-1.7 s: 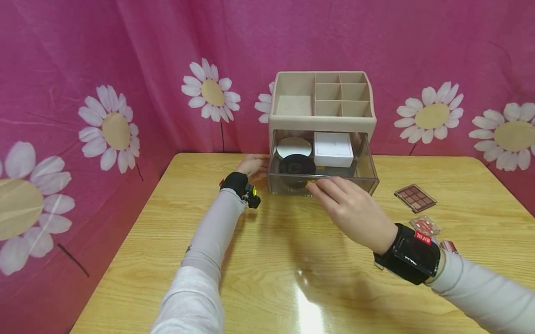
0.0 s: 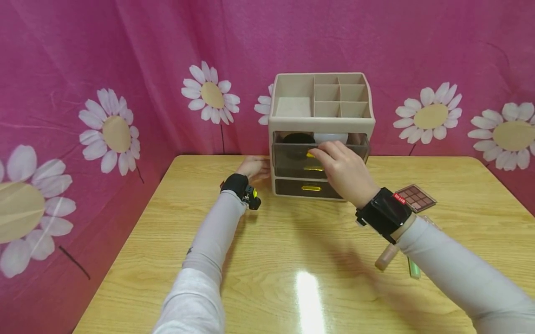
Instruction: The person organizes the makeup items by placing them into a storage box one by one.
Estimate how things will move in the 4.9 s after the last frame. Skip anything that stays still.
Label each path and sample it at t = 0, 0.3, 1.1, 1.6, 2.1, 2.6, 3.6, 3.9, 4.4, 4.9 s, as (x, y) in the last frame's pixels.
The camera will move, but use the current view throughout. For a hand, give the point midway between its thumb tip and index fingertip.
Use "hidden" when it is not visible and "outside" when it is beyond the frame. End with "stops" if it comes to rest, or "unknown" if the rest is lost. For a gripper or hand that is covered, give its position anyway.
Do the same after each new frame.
smoky clear drawer with gold handle: (316, 170) (316, 170) (316, 170) (316, 170) (316, 170) (316, 169) (318, 180) (318, 187) (317, 193) (317, 194)
right hand: (317, 156) (318, 151) (318, 144) (309, 149) (307, 167) (312, 168) (313, 187) (314, 198) (314, 208) (313, 211)

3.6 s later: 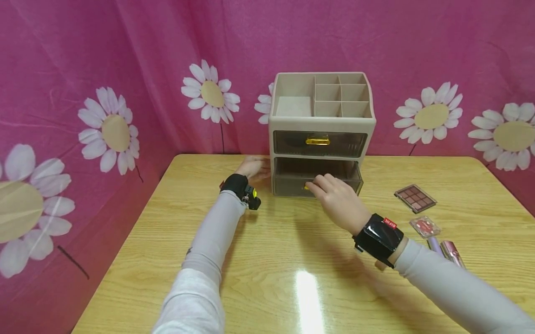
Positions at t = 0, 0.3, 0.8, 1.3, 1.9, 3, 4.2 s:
smoky clear drawer with gold handle: (318, 180) (318, 187) (318, 193) stops
right hand: (313, 187) (314, 198) (314, 208) (313, 211) (332, 220) (400, 179) (400, 192)

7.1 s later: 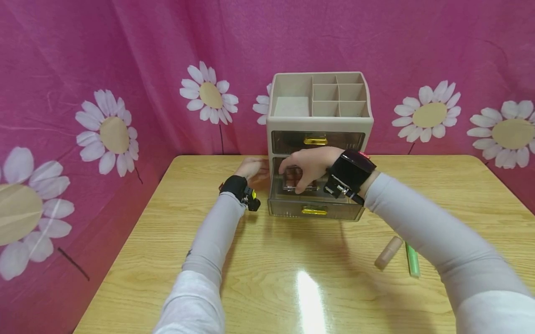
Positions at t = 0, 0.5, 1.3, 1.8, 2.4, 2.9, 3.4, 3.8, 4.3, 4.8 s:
right hand: (290, 183) (286, 186) (286, 188) (286, 181) (328, 178) (382, 177) (411, 192) (414, 214) (412, 224) (413, 224)

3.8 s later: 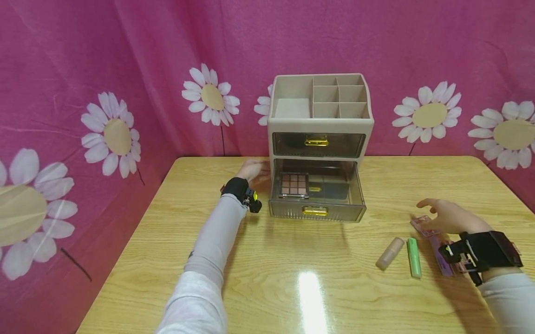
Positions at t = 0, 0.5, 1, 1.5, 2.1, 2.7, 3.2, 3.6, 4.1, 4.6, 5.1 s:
small clear compact of red blush: (423, 225) (423, 223) (422, 222) (419, 208) (387, 176) (342, 172) (326, 179) (321, 183) (320, 186) stops
right hand: (414, 215) (413, 224) (414, 225) (410, 211) (380, 182) (341, 177) (329, 181) (326, 184) (325, 186) (324, 188) (321, 185)

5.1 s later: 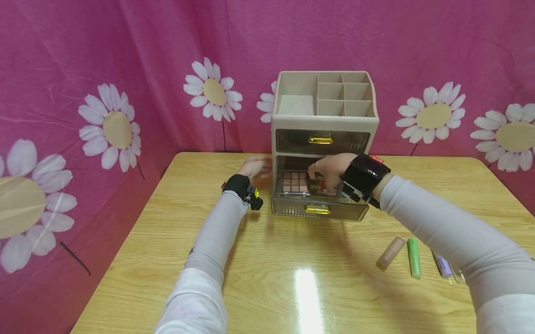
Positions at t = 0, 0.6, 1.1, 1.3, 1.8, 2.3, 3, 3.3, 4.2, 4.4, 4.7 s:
smoky clear drawer with gold handle: (319, 193) (319, 193) (319, 193) (319, 193) (319, 194) (319, 193) (319, 193) (319, 193) (319, 174) (318, 170) (317, 167)
right hand: (323, 184) (310, 186) (313, 210) (314, 210) (315, 210) (314, 209) (315, 212) (314, 209) (315, 179) (315, 174) (315, 169)

